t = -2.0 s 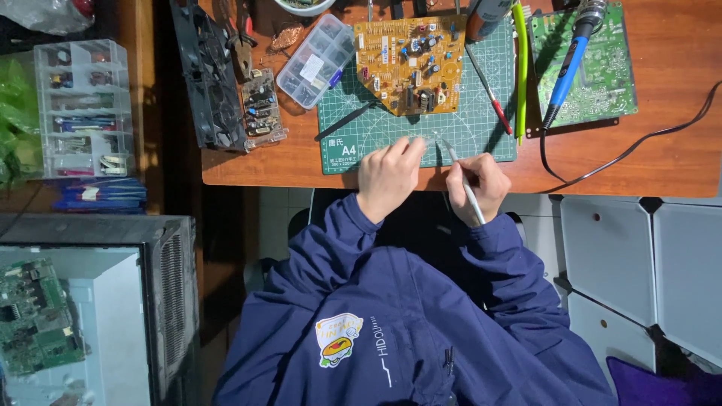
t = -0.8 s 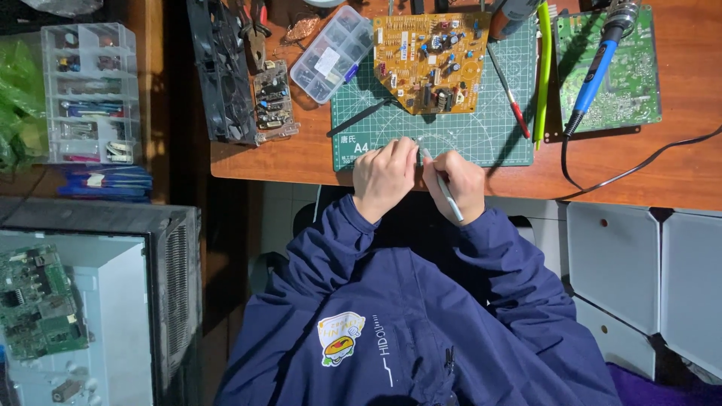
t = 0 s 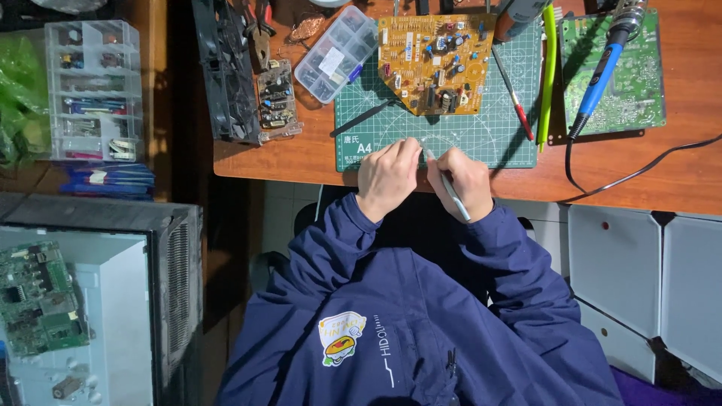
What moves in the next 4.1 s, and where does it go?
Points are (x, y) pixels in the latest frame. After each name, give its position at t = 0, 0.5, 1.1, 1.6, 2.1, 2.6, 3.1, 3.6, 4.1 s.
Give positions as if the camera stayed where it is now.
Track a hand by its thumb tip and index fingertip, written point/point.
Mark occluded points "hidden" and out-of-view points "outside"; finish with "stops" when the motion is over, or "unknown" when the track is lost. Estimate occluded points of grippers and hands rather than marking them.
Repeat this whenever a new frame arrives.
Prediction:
silver craft knife: (448, 186) (441, 185) (447, 186) (444, 184) (438, 181) (441, 181) (446, 181) (466, 179) (462, 178)
left hand: (419, 150)/(414, 156) (421, 152)/(416, 156) (420, 150)/(413, 155) (421, 150)/(413, 157) (421, 153)/(414, 158) (419, 151)/(414, 156) (426, 150)/(418, 156) (433, 140)/(428, 146) (440, 144)/(436, 147)
right hand: (432, 160)/(443, 175) (429, 157)/(438, 171) (434, 161)/(443, 177) (433, 160)/(442, 174) (427, 159)/(437, 173) (428, 156)/(437, 169) (435, 159)/(442, 170) (455, 153)/(463, 164) (450, 154)/(458, 166)

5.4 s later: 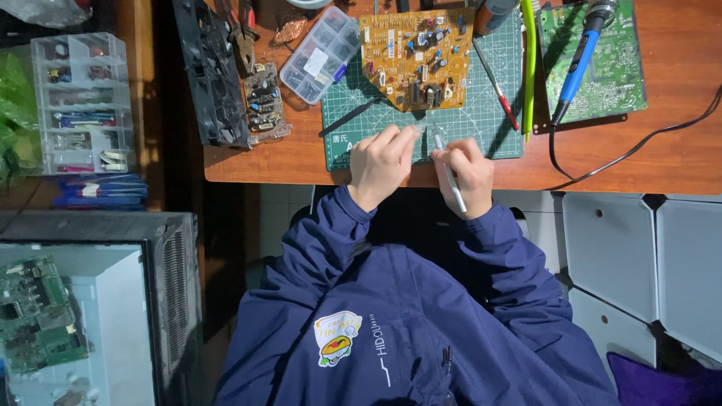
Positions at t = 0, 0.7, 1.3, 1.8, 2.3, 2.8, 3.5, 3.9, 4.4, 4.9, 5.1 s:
silver craft knife: (449, 171) (449, 174) (442, 178) (442, 178) (445, 172) (446, 172) (442, 176) (431, 180) stops
translucent hot glue stick: (419, 130) (400, 131) (396, 133) (399, 133) (399, 135) (399, 136) (403, 139) (402, 140) hidden hidden hidden
left hand: (416, 137)/(416, 140) (401, 137)/(402, 138) (396, 139)/(393, 142) (396, 140)/(393, 143) (396, 141)/(393, 142) (397, 142)/(393, 143) (399, 144)/(396, 146) (402, 144)/(398, 150) stops
right hand: (437, 151)/(440, 164) (435, 153)/(440, 161) (429, 159)/(432, 165) (429, 159)/(432, 165) (434, 153)/(438, 159) (439, 152)/(438, 157) (430, 155)/(431, 156) (419, 159)/(422, 160) (422, 160)/(423, 166) stops

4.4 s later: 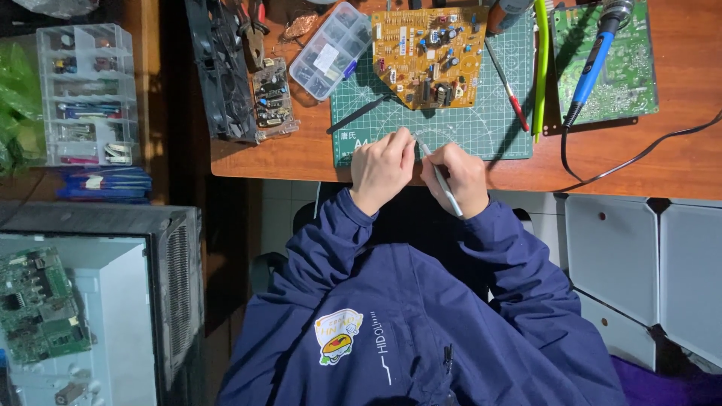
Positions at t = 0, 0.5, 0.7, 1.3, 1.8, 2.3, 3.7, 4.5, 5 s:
silver craft knife: (440, 179) (444, 180) (445, 180) (437, 179) (433, 177) (438, 177) (459, 175) (469, 170) (468, 170)
black tweezers: (357, 114) (357, 114) (357, 114) (357, 114) (357, 114) (357, 114) (357, 114) (363, 111) (388, 131)
translucent hot glue stick: hidden hidden hidden hidden hidden (410, 135) (369, 128) stops
left hand: (412, 143)/(407, 150) (412, 144)/(406, 151) (411, 145)/(406, 152) (411, 145)/(408, 152) (412, 146)/(408, 152) (411, 141)/(407, 147) (375, 128)/(375, 128) (358, 112)/(354, 109) (383, 134)/(382, 130)
right hand: (431, 158)/(432, 165) (431, 159)/(435, 165) (430, 159)/(435, 166) (428, 157)/(431, 163) (423, 153)/(427, 162) (428, 154)/(431, 164) (451, 157)/(448, 166) (463, 150)/(457, 157) (465, 153)/(455, 158)

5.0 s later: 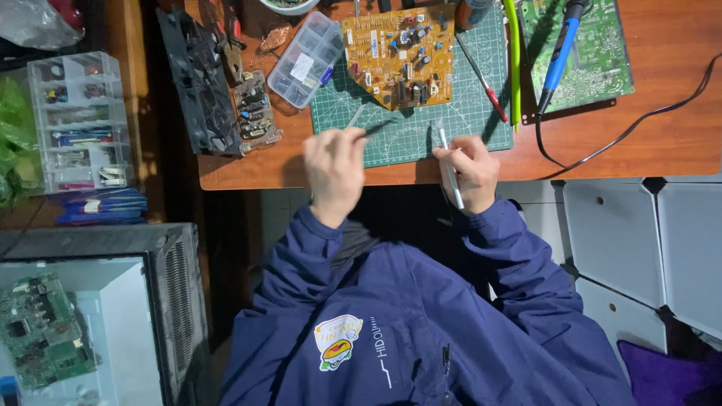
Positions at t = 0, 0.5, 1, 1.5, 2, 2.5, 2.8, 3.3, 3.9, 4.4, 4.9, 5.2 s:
silver craft knife: (449, 165) (446, 163) (449, 162) (451, 163) (453, 162) (462, 159) (463, 159) (462, 161) (459, 162) (458, 162) (453, 170) (457, 171)
black tweezers: (365, 133) (404, 135) (399, 132) (403, 130) (408, 129) (406, 133) (406, 130) (407, 131) (406, 130) (406, 131) (396, 136) (397, 136)
left hand: (361, 136)/(359, 133) (401, 136)/(412, 125) (395, 135)/(407, 122) (398, 135)/(409, 122) (404, 135)/(414, 121) (404, 137)/(416, 122) (401, 135)/(412, 120) (400, 135)/(412, 120) (399, 135)/(412, 122) (398, 136)/(410, 120) (389, 142)/(401, 128) (387, 144)/(401, 131)
right hand: (444, 148)/(436, 154) (443, 147)/(435, 152) (444, 144)/(438, 150) (444, 144)/(438, 151) (445, 145)/(437, 150) (449, 142)/(452, 140) (451, 141)/(454, 141) (454, 140)/(456, 141) (449, 144)/(450, 145) (452, 141)/(452, 144) (446, 152)/(450, 161) (450, 151)/(453, 161)

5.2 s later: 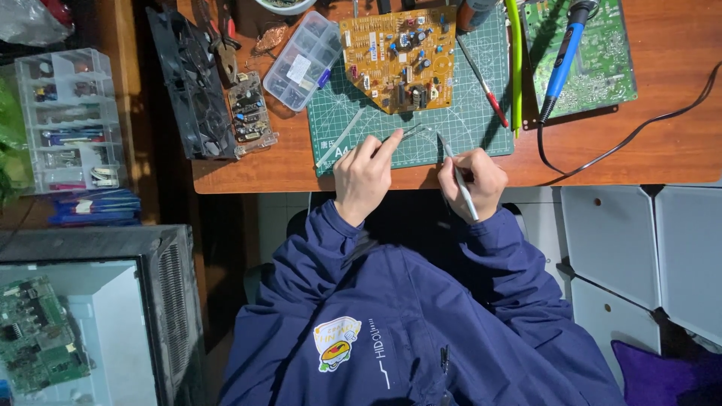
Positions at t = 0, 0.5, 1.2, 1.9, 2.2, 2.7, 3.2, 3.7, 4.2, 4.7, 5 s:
black tweezers: (396, 140) (405, 141) (409, 142) (411, 142) (409, 141) (411, 142) (411, 142) (409, 143) (409, 146) (405, 147) (398, 145)
left hand: (386, 148)/(400, 135) (396, 148)/(413, 135) (398, 150)/(414, 137) (397, 150)/(414, 135) (397, 150)/(414, 136) (398, 151)/(415, 136) (398, 153)/(416, 139) (395, 153)/(417, 139) (395, 153)/(416, 140) (396, 156)/(412, 143) (393, 151)/(401, 139)
right hand: (450, 156)/(453, 167) (454, 156)/(456, 166) (462, 148)/(464, 161) (454, 149)/(464, 167) (454, 149)/(463, 167) (452, 149)/(461, 166) (450, 154)/(459, 170) (451, 157)/(460, 171) (458, 156)/(465, 170) (454, 154)/(461, 168) (450, 153)/(458, 168)

